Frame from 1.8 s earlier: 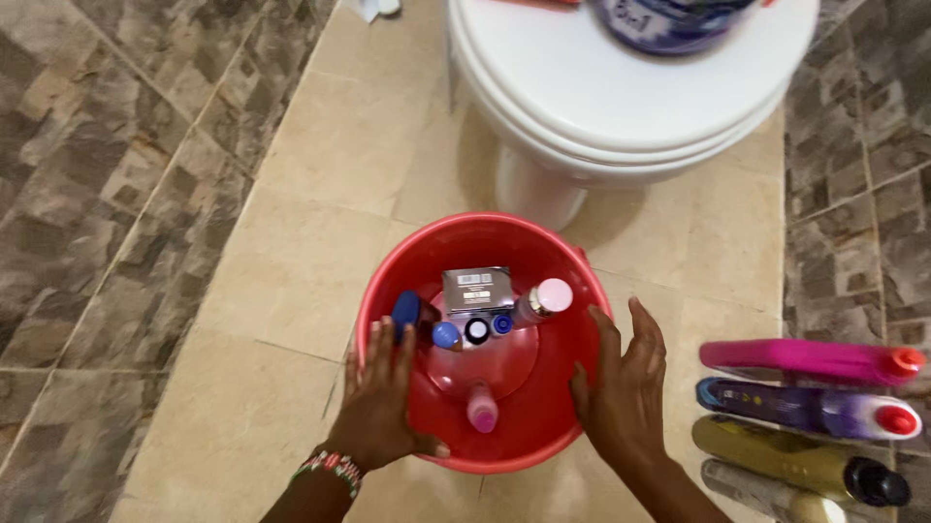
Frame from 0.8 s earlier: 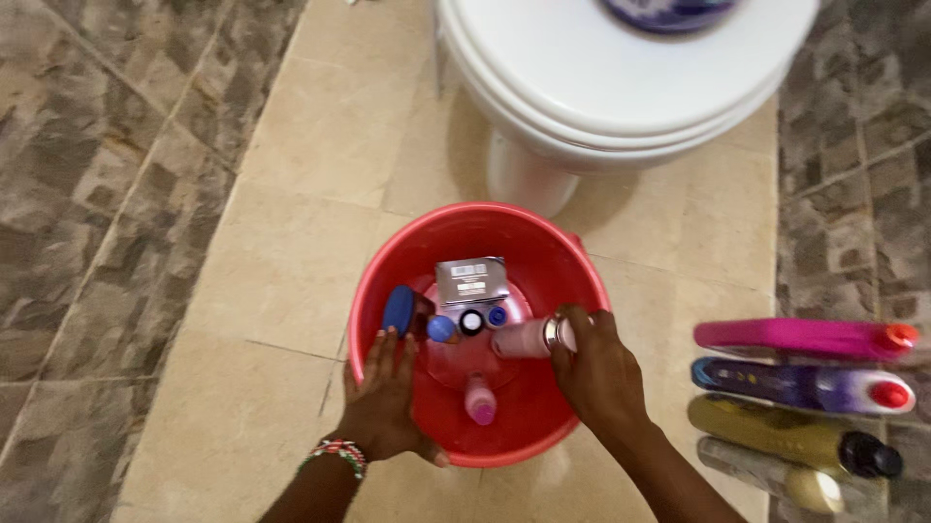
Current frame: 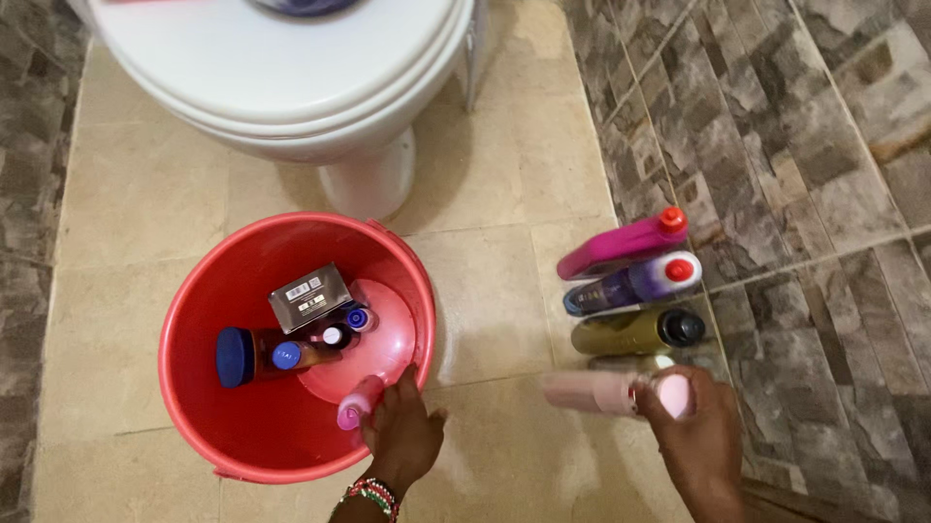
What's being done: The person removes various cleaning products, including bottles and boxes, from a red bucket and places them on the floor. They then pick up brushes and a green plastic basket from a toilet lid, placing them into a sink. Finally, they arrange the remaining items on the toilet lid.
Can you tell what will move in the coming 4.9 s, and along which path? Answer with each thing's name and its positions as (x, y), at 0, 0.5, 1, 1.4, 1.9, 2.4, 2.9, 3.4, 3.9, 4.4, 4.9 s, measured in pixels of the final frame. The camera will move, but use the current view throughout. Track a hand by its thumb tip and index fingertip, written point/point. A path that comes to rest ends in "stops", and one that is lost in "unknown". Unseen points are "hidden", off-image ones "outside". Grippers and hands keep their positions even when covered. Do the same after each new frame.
pale pink bottle with silver collar: (617, 394) (664, 410) (653, 406) (632, 404) stops
orange Vaseline lotion bottle: (250, 354) (250, 354) (250, 354) (250, 354) (250, 354) (250, 354) (250, 354) (250, 354) (252, 344) (262, 317) (551, 252)
left hand: (446, 420)/(408, 367) (454, 425)/(413, 362) (456, 424)/(414, 362) (452, 427)/(413, 365) (299, 424)/(213, 361) (266, 437)/(151, 350) (221, 414)/(147, 351) (222, 407)/(145, 355) (227, 422)/(158, 356) (235, 419)/(153, 348) (251, 416)/(169, 343)
right hand: (637, 386)/(659, 385) (670, 430)/(694, 409) (664, 421)/(696, 401) (666, 393)/(744, 377) (513, 320)/(548, 261) (392, 343)/(393, 263) (366, 344)/(349, 278) (205, 379)/(174, 343) (227, 389)/(192, 356) (218, 312)/(251, 275) (589, 226)/(601, 201)

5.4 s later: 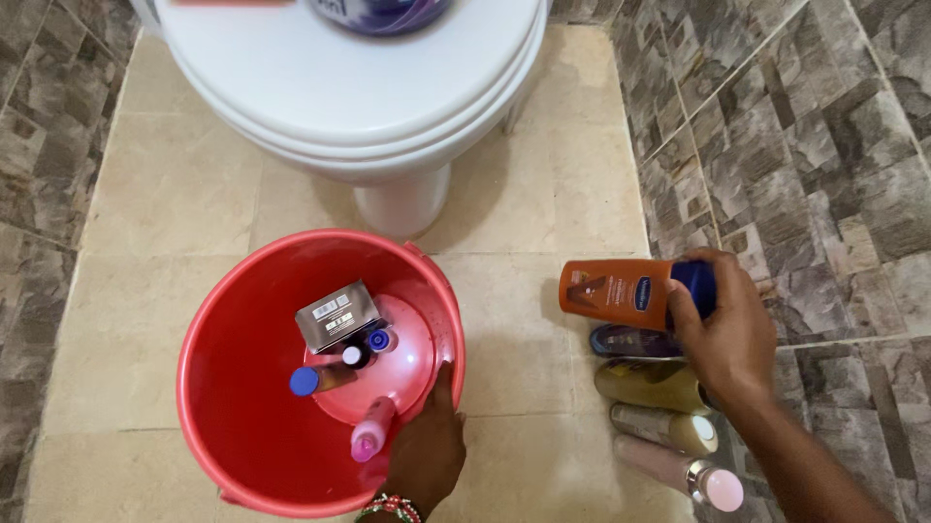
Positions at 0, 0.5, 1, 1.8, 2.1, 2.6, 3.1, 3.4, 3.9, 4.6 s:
orange Vaseline lotion bottle: (634, 292) (596, 305) (576, 318) (594, 308) (592, 311) (606, 310) stops
yellow bottle with blue cap: (320, 379) (320, 379) (320, 379) (320, 379) (320, 379) (320, 379) (320, 379) (320, 379) (327, 378) (582, 351)
left hand: (464, 425)/(439, 367) (453, 426)/(440, 372) (454, 426)/(444, 359) (452, 426)/(440, 360) (454, 428)/(441, 358) (377, 405)/(346, 341) (262, 449)/(187, 333) (235, 438)/(191, 339) (241, 435)/(221, 344) (391, 431)/(347, 365)
right hand: (670, 284)/(695, 254) (609, 296)/(607, 272) (598, 322)/(583, 288) (599, 317)/(600, 269) (602, 331)/(596, 271) (468, 295)/(468, 249) (418, 324)/(431, 258) (330, 390)/(310, 357) (298, 394)/(293, 367) (615, 329)/(621, 329)

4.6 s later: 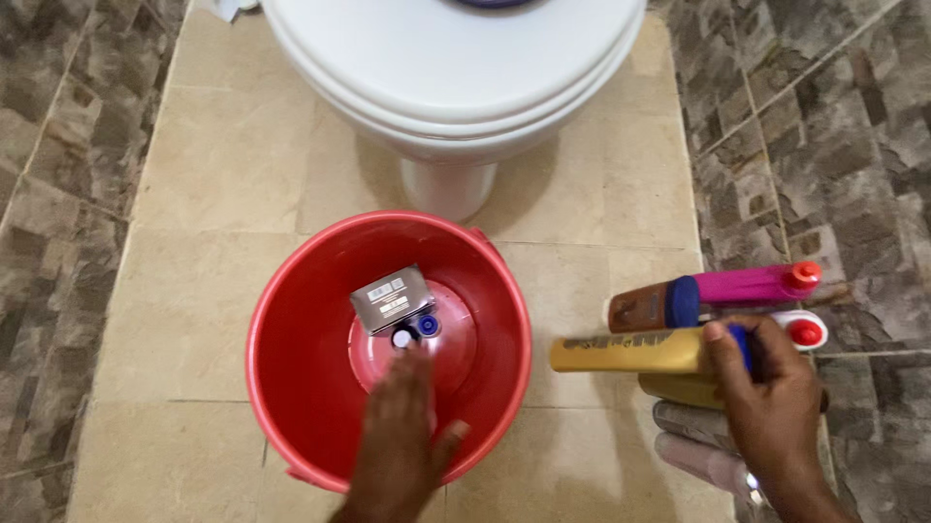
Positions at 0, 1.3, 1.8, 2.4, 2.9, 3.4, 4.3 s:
red plastic bucket: (388, 352) (388, 352) (394, 355) (284, 408) (114, 510) outside hidden
yellow bottle with blue cap: (647, 352) (636, 367) (642, 369) (642, 369) (642, 369) hidden hidden
left hand: (461, 423)/(418, 353) (479, 458)/(488, 375) (409, 397)/(371, 337) (176, 512)/(105, 439) outside outside (351, 56)/outside
right hand: (708, 332)/(710, 332) (653, 370)/(686, 341) (522, 345)/(530, 327) (403, 351)/(425, 340) (248, 432)/(271, 395) (205, 391)/(248, 363) unknown

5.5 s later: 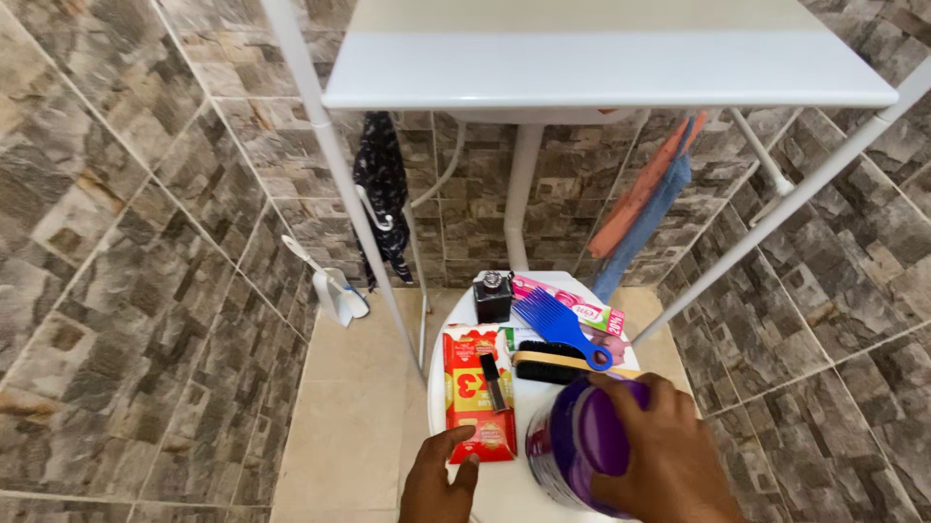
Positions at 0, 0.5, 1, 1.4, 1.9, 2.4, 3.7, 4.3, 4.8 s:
purple washing powder tub: (585, 442) (743, 470) (740, 468) (688, 463) (694, 465) (699, 472) hidden hidden hidden
small lip gloss tube with black cap: (493, 382) (493, 382) (493, 382) (493, 382) (493, 382) (493, 382) (495, 397) (537, 428) (537, 428)
left hand: (473, 461)/(467, 427) (550, 473)/(541, 446) (589, 489)/(557, 406) (593, 486)/(558, 394) (594, 489)/(555, 395) (554, 454)/(546, 395) (451, 423)/(448, 426) (455, 414)/(444, 405) (468, 442)/(438, 410)
right hand: (601, 486)/(598, 367) (768, 495)/(777, 389) (747, 480)/(765, 417) (694, 480)/(709, 429) (695, 492)/(707, 442) (695, 444)/(713, 415) (497, 396)/(501, 364) (568, 379)/(571, 362) (610, 327)/(614, 313)

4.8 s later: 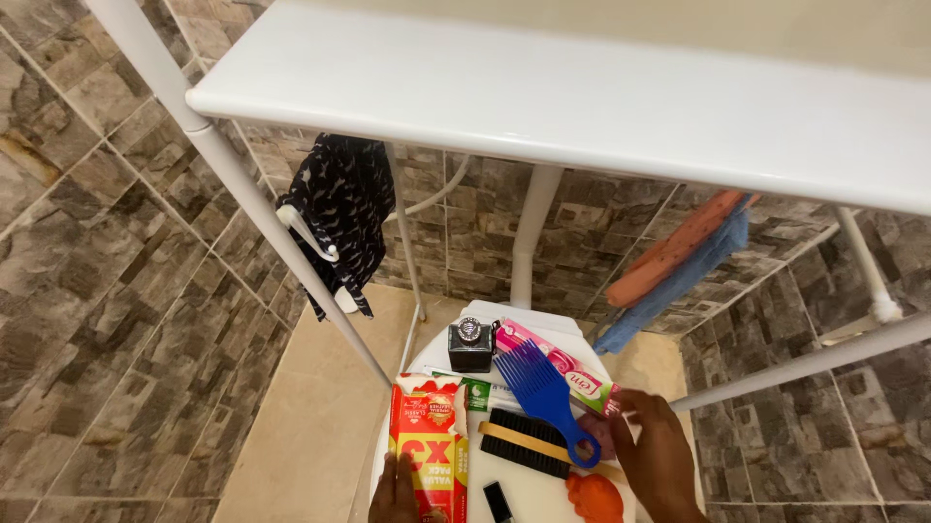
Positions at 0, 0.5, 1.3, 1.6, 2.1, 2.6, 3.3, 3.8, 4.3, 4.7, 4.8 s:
blue afro comb: (544, 395) (531, 380) (430, 468) (439, 476) (466, 496) outside hidden hidden hidden hidden hidden
wooden brush with black bristles: (532, 446) (532, 446) (537, 448) (530, 447) (534, 456) (520, 499) hidden hidden hidden hidden hidden
left hand: (430, 494)/(403, 453) (449, 513)/(409, 459) (429, 465)/(423, 449) (446, 488)/(430, 451) (449, 507)/(430, 461) outside/(370, 495) unknown
right hand: (611, 416)/(619, 398) (548, 417)/(569, 388) (555, 458)/(564, 420) (528, 453)/(540, 412) (539, 459)/(540, 432) (533, 460)/(530, 430) unknown

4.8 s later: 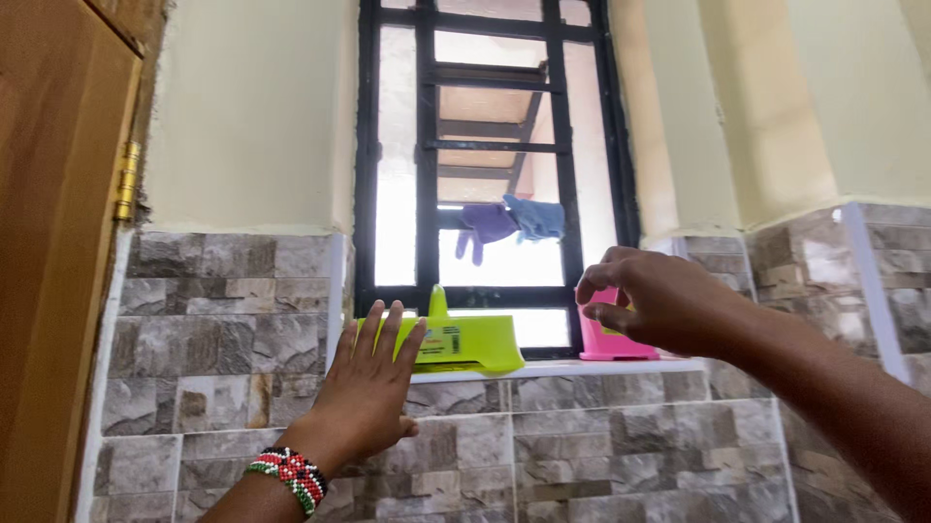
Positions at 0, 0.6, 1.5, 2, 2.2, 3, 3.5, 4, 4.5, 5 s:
green plastic soap basket: (441, 343) (439, 341) outside outside hidden hidden hidden hidden hidden hidden
left hand: (415, 434)/(418, 323) (371, 431)/(360, 314) (594, 455)/(629, 466) outside outside outside outside outside unknown
right hand: (585, 324)/(583, 308) (469, 371)/(474, 315) outside/(827, 492) unknown

